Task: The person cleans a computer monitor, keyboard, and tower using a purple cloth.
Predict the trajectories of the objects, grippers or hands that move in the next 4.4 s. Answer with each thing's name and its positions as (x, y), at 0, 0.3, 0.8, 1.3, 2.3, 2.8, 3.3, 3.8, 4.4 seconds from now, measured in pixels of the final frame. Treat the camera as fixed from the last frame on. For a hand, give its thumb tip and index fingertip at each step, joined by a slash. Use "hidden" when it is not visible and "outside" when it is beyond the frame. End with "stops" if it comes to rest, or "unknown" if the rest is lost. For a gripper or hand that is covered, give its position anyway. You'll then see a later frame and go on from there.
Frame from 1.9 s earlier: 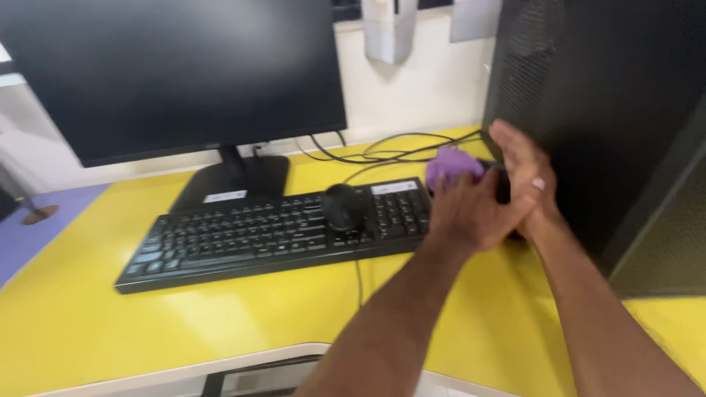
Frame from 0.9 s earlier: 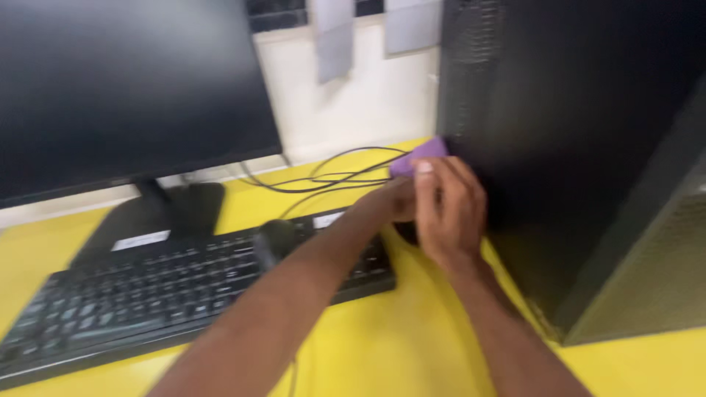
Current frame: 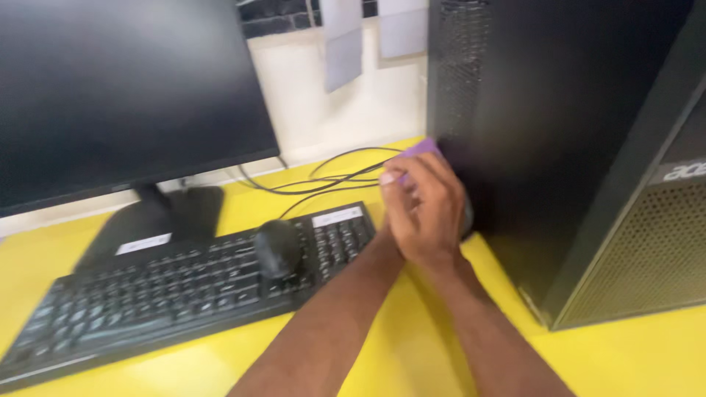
purple cloth with black backing: (419, 154) (418, 170) (428, 198) (423, 208) (434, 332) (423, 380) (415, 309) (418, 258) (421, 294)
left hand: (405, 171)/(415, 166) (412, 181)/(425, 179) (505, 244)/(481, 212) (413, 302)/(390, 252) (370, 276)/(382, 261) (358, 271)/(370, 251) (363, 281)/(376, 264) (421, 294)/(390, 244) (393, 279)/(366, 241)
right hand: (389, 178)/(390, 168) (408, 198)/(409, 188) (422, 179)/(416, 202) (415, 229)/(416, 208) (443, 346)/(419, 315) outside/(400, 357) (416, 334)/(415, 310) (433, 260)/(421, 231) (413, 334)/(428, 285)

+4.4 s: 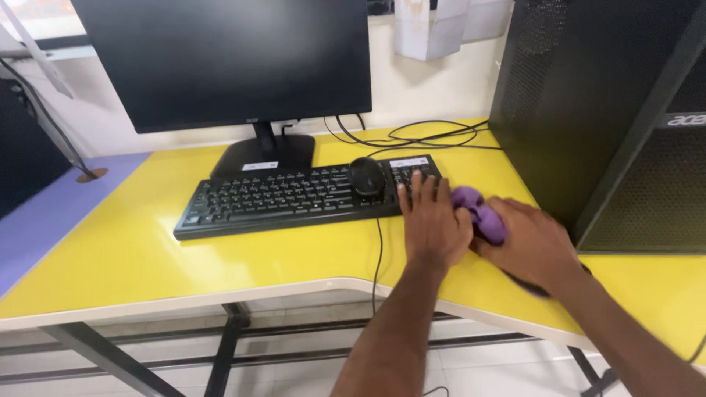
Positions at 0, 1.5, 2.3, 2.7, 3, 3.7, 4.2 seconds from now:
purple cloth with black backing: (483, 218) (468, 182) (464, 186) (491, 219) (452, 174) (471, 157) (497, 160)
left hand: (460, 209)/(441, 180) (434, 209)/(405, 173) (429, 183)/(427, 176) (462, 195)/(457, 189) (477, 193)/(455, 172) (484, 188)/(485, 175) (511, 187)/(512, 182)
right hand: (474, 244)/(489, 214) (480, 199)/(468, 185) (458, 213)/(463, 184) (487, 217)/(469, 206) (460, 216)/(463, 183) (490, 184)/(493, 171) (496, 184)/(497, 180)

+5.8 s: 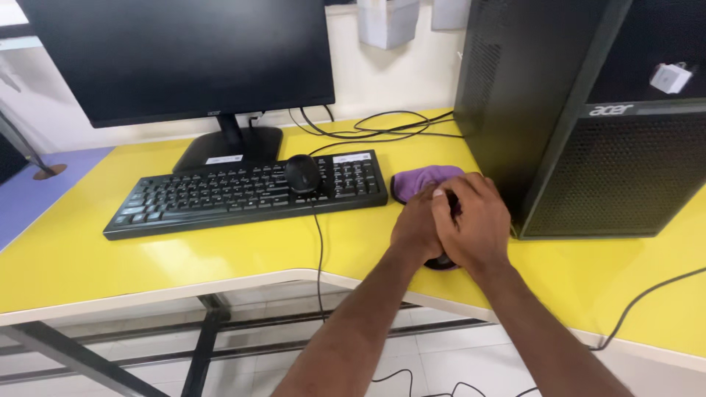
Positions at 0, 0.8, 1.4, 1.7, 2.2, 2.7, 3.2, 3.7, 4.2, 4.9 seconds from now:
purple cloth with black backing: (426, 183) (434, 187) (434, 185) (437, 184) (434, 182) (454, 178) (440, 183) (445, 183) (440, 184) (430, 170)
left hand: (452, 219)/(452, 192) (441, 198)/(434, 175) (450, 211)/(443, 191) (437, 224)/(438, 198) (425, 226)/(428, 191) (432, 223)/(432, 186) (424, 224)/(428, 192) (431, 222)/(424, 183) (429, 217)/(420, 183) (400, 184)/(399, 170)
right hand: (438, 197)/(442, 192) (447, 196)/(454, 202) (448, 199)/(454, 196) (442, 200)/(450, 193) (441, 205)/(446, 193) (448, 198)/(460, 180) (439, 203)/(448, 193) (439, 205)/(450, 194) (434, 202)/(448, 190) (405, 183)/(439, 170)

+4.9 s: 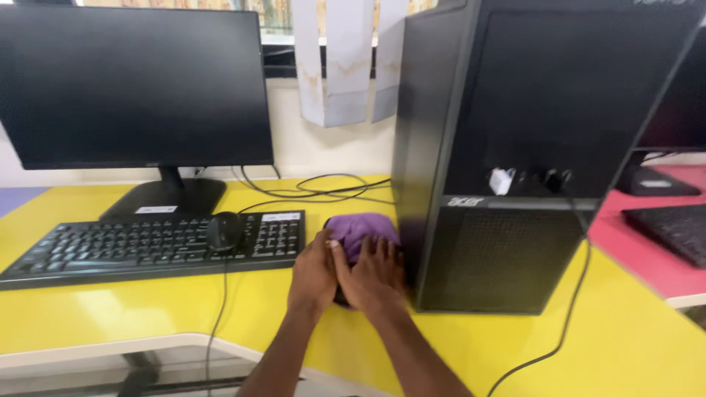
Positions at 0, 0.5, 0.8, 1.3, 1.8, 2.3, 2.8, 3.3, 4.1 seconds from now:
purple cloth with black backing: (361, 235) (352, 214) (346, 214) (364, 220) (378, 240) (364, 222) (353, 201) (358, 214) (362, 277)
left hand: (331, 248)/(332, 234) (338, 255)/(332, 235) (352, 248)/(330, 228) (354, 252)/(333, 233) (356, 260)/(338, 237) (351, 255)/(334, 248) (344, 257)/(325, 234) (346, 251)/(318, 228) (320, 248)/(305, 233)
right hand: (336, 247)/(373, 234) (345, 232)/(357, 215) (351, 236)/(357, 223) (354, 241)/(365, 231) (363, 263)/(371, 265) (359, 245)/(369, 237) (349, 217)/(353, 208) (360, 238)/(363, 235) (371, 307)/(364, 291)

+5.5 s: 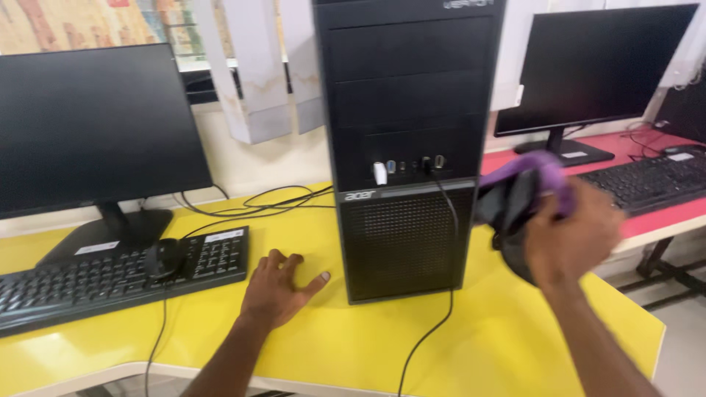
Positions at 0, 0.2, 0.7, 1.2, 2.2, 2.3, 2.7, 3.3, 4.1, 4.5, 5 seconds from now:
purple cloth with black backing: (527, 198) (488, 226) (467, 206) (488, 278) (431, 292) (430, 291) (430, 296) (427, 296) (409, 299) (491, 278) (494, 252)
left hand: (326, 274)/(299, 258) (338, 272)/(302, 259) (321, 289)/(310, 259) (338, 267)/(315, 243) (341, 265)/(315, 245) (339, 267)/(313, 247) (340, 268)/(313, 249) (338, 269)/(310, 253) (331, 267)/(308, 252) (334, 266)/(313, 251) (333, 261)/(315, 250)
right hand: (558, 200)/(570, 187) (487, 233)/(496, 224) (452, 241)/(455, 224) (475, 302)/(488, 295) (388, 306)/(397, 308) (390, 313)/(396, 311) (394, 330)/(395, 324) (391, 325)/(395, 319) (357, 322)/(370, 322) (455, 284)/(466, 285) (462, 257)/(464, 250)

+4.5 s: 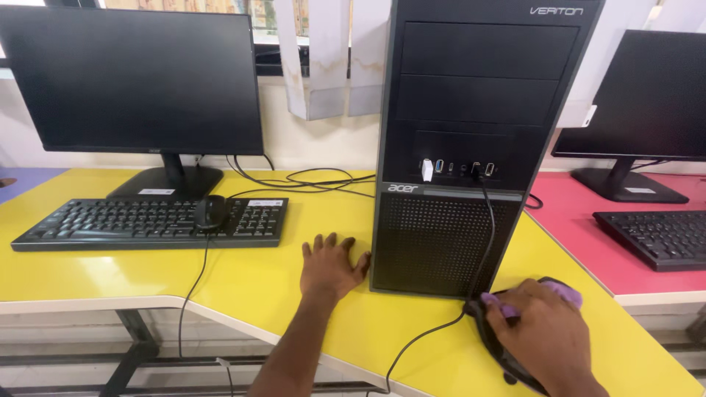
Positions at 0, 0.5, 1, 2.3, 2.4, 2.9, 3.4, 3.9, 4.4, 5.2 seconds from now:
purple cloth with black backing: (527, 303) (534, 278) (524, 279) (525, 283) (527, 284) (513, 236) (544, 245) (572, 249) (532, 223) (482, 203)
left hand: (366, 256)/(347, 238) (365, 252)/(350, 237) (367, 256)/(353, 242) (365, 267)/(350, 239) (364, 265)/(348, 238) (364, 267)/(353, 243) (419, 248)/(412, 228) (555, 321)/(551, 294) (542, 267)/(513, 240) (521, 264)/(496, 247)
right hand: (487, 300)/(498, 305) (498, 275)/(502, 269) (508, 298)/(517, 291) (519, 312)/(520, 297) (528, 316)/(524, 303) (496, 243)/(493, 239) (525, 256)/(533, 246) (550, 258)/(559, 250) (518, 228)/(524, 226) (474, 218)/(477, 215)

